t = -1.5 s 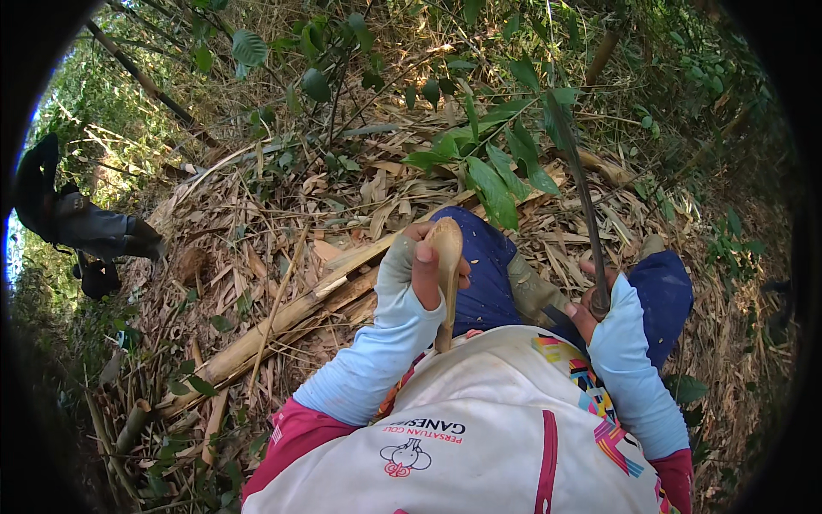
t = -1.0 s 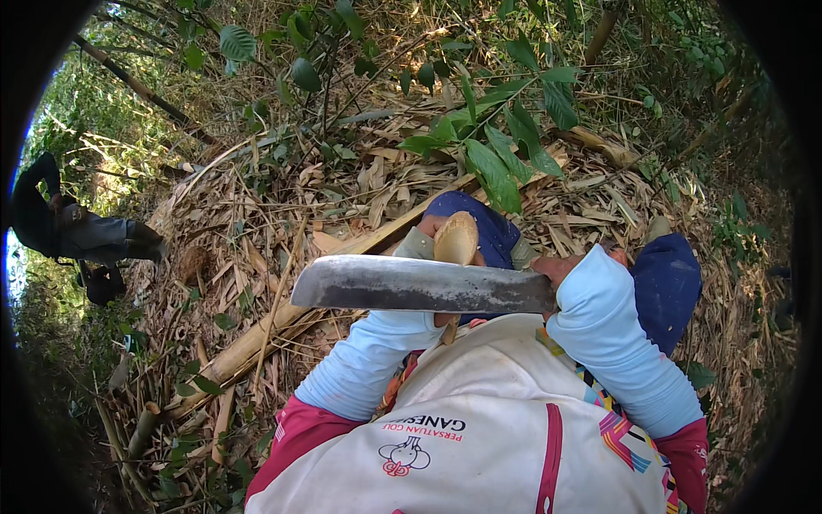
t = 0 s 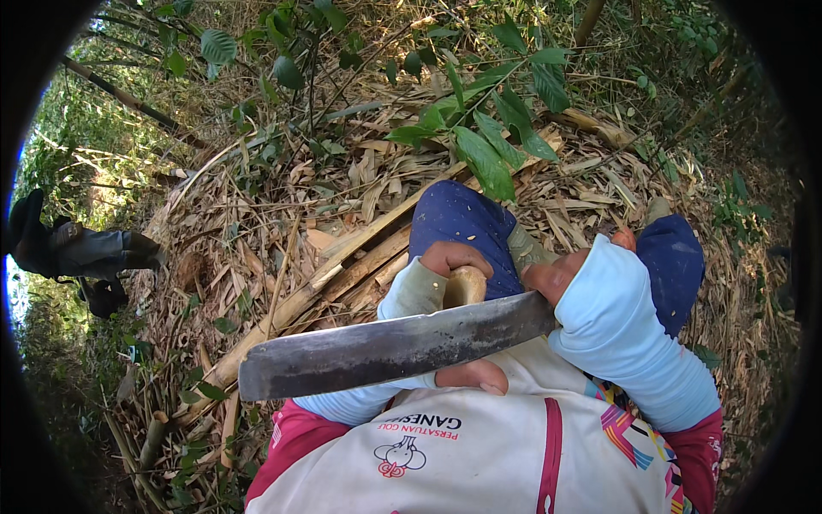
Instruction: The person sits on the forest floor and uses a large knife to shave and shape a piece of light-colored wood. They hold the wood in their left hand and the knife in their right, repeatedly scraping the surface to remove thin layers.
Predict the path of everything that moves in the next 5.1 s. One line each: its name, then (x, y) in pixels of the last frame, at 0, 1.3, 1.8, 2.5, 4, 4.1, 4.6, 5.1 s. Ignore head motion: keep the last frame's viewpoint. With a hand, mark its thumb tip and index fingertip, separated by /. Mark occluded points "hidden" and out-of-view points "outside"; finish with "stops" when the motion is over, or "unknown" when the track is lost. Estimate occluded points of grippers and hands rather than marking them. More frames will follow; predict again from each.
large steel machete: (424, 344) (435, 369) (436, 372) (445, 374) (450, 379) stops
light wooden spoon-shaped piece: (465, 289) (478, 316) (480, 321) (487, 323) (488, 328) (487, 328) (488, 331) (488, 335)
left hand: (502, 403)/(476, 276) (507, 415)/(480, 311) (511, 408)/(481, 315) (521, 404)/(487, 319) (526, 400)/(488, 323) (525, 397)/(487, 323) (527, 399)/(491, 325) (518, 406)/(498, 328)
right hand: (541, 296)/(537, 284) (552, 316)/(558, 312) (555, 322)/(560, 315) (563, 328)/(570, 319) (568, 332)/(570, 317) (568, 332)/(570, 317) stops

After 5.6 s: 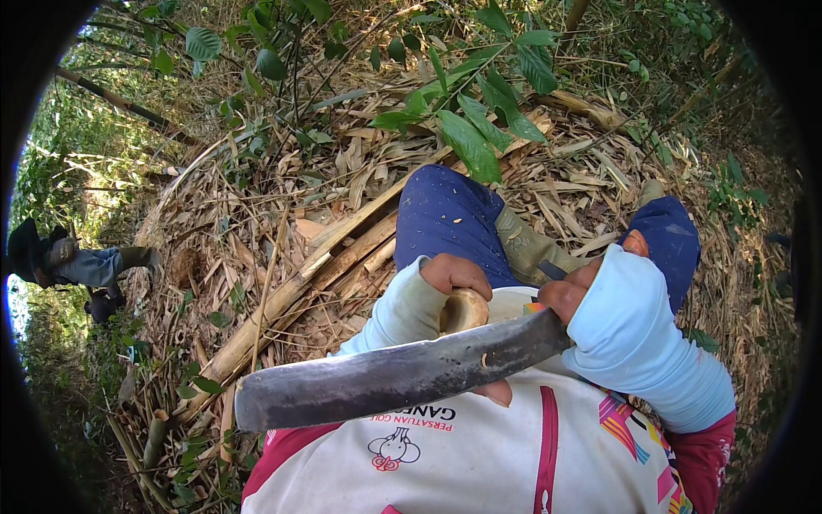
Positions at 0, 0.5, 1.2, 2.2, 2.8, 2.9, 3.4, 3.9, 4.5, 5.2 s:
large steel machete: (430, 369) (426, 374) (425, 367) (419, 315) (401, 326) (401, 327) (403, 350) (413, 352) (419, 332) (439, 359)
light wooden spoon-shaped piece: (464, 314) (464, 320) (471, 318) (461, 275) (466, 287) (468, 288) (476, 306) (486, 308) (485, 298) (497, 309)
left hand: (499, 402)/(478, 297) (489, 431)/(477, 314) (469, 346)/(486, 323) (480, 314)/(464, 272) (494, 350)/(497, 293) (498, 360)/(501, 298) (507, 407)/(499, 306) (517, 402)/(503, 311) (514, 385)/(513, 293) (522, 426)/(514, 307)
right hand: (556, 315)/(556, 303) (552, 322)/(554, 310) (556, 326)/(560, 311) (564, 322)/(555, 282) (543, 314)/(536, 287) (545, 312)/(537, 290) (547, 334)/(539, 304) (549, 319)/(547, 306) (572, 341)/(565, 301) (574, 321)/(581, 303)

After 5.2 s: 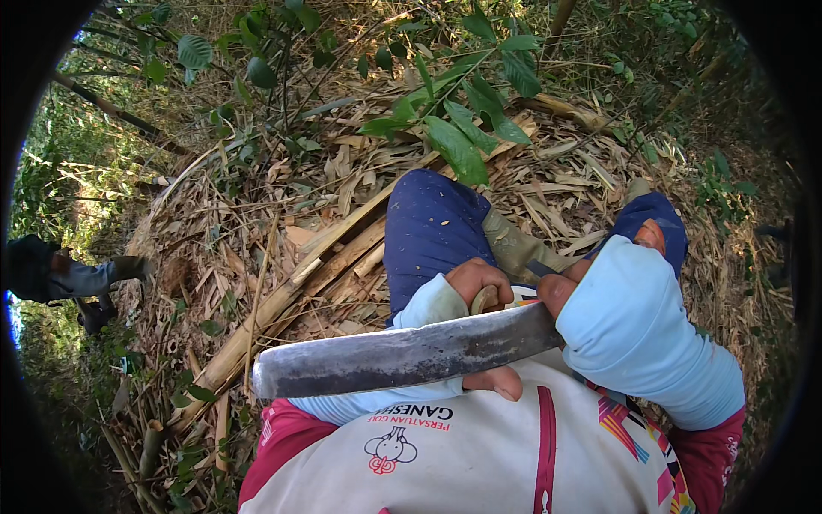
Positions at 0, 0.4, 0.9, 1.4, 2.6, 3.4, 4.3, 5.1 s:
large steel machete: (430, 353) (434, 352) (441, 352) (432, 357) (431, 327) (424, 365) (427, 352) (437, 344)
light wooden spoon-shaped piece: (484, 301) (489, 301) (494, 305) (494, 309) hidden (491, 317) (496, 313) (505, 302)
left hand: (516, 416)/(502, 299) (520, 412)/(509, 298) (531, 405)/(512, 299) (527, 408)/(509, 306) (535, 386)/(521, 316) (520, 392)/(506, 321) (532, 387)/(510, 314) (542, 407)/(523, 304)
right hand: (562, 310)/(568, 292) (564, 316)/(567, 296) (571, 317)/(573, 298) (571, 333)/(571, 311) (572, 331)/(566, 312) (567, 344)/(560, 324) (567, 347)/(565, 326) (582, 337)/(570, 316)

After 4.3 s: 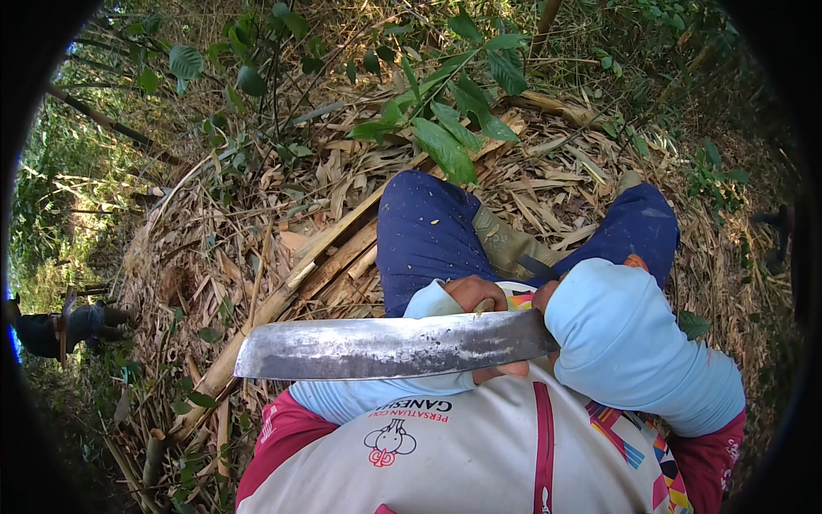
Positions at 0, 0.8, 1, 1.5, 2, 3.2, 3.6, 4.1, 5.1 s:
large steel machete: (417, 346) (426, 338) (430, 341) (440, 345) (477, 224) (531, 150) (464, 187) (405, 298) (413, 314)
light wooden spoon-shaped piece: (484, 306) (492, 294) (497, 292) (501, 299) (472, 304) (445, 254) (444, 249) (449, 261) (471, 270)
left hand: (523, 379)/(498, 307) (533, 397)/(510, 295) (538, 383)/(506, 293) (541, 382)/(497, 304) (536, 356)/(493, 284) (430, 236)/(453, 243) (461, 249)/(445, 233) (470, 300)/(433, 264) (487, 307)/(449, 279)
right hand: (556, 337)/(553, 317) (571, 326)/(559, 306) (581, 328)/(566, 306) (582, 329)/(567, 307) (597, 293)/(595, 256) (561, 274)/(565, 243) (556, 280)/(557, 243) (542, 303)/(528, 267) (551, 311)/(542, 283)

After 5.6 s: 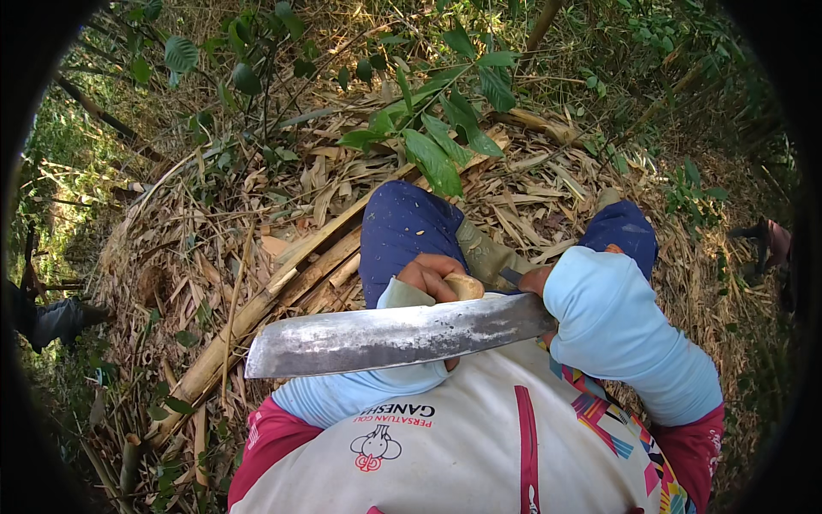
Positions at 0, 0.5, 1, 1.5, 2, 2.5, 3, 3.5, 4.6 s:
large steel machete: (421, 334) (561, 169) (512, 220) (464, 289) (459, 279) (439, 258) (433, 258) (427, 255) (430, 265)
light wooden spoon-shaped piece: (464, 288) (451, 288) (445, 260) (445, 236) (421, 227) (400, 218) (393, 219) (393, 218) (408, 227)
left hand: (491, 338)/(454, 295) (469, 313)/(440, 294) (478, 284)/(448, 232) (476, 266)/(426, 219) (454, 250)/(415, 210) (439, 267)/(403, 210) (409, 290)/(408, 222) (407, 274)/(398, 227) (426, 294)/(403, 221)
right hand: (551, 327)/(539, 290) (613, 253)/(619, 229) (576, 288)/(577, 260) (558, 314)/(554, 272) (546, 312)/(540, 271) (540, 293)/(528, 254) (533, 289)/(520, 249) (518, 293)/(509, 256) (508, 302)/(507, 269)

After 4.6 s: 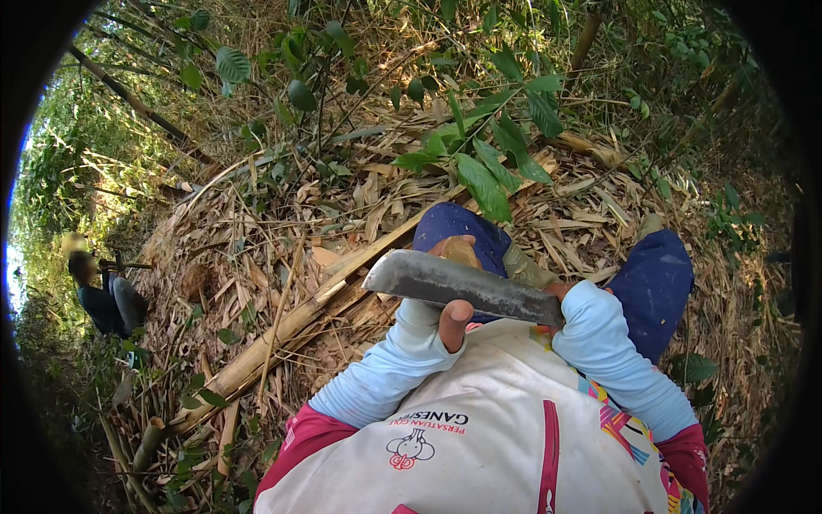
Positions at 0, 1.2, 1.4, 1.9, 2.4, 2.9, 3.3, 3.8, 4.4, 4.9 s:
large steel machete: (477, 288) (475, 276) (518, 231) (522, 295) (523, 309) (531, 311) (543, 305) (546, 317) (551, 318) (560, 319)
light wooden spoon-shaped piece: (460, 253) (437, 293) (451, 283) (462, 250) (475, 262) (483, 265) (493, 265) (499, 277) (504, 280) (510, 283)
left hand: (472, 318)/(455, 246) (467, 291)/(445, 252) (480, 299)/(453, 260) (489, 296)/(467, 247) (498, 347)/(479, 247) (506, 345)/(483, 254) (519, 339)/(499, 268) (516, 351)/(502, 285) (523, 353)/(509, 294) (530, 351)/(505, 310)
right hand: (547, 328)/(549, 297) (541, 328)/(548, 302) (546, 312)/(553, 291) (599, 331)/(594, 295) (604, 342)/(598, 300) (613, 338)/(607, 298) (624, 332)/(621, 293) (630, 341)/(627, 308) (634, 338)/(632, 308) (647, 339)/(642, 308)

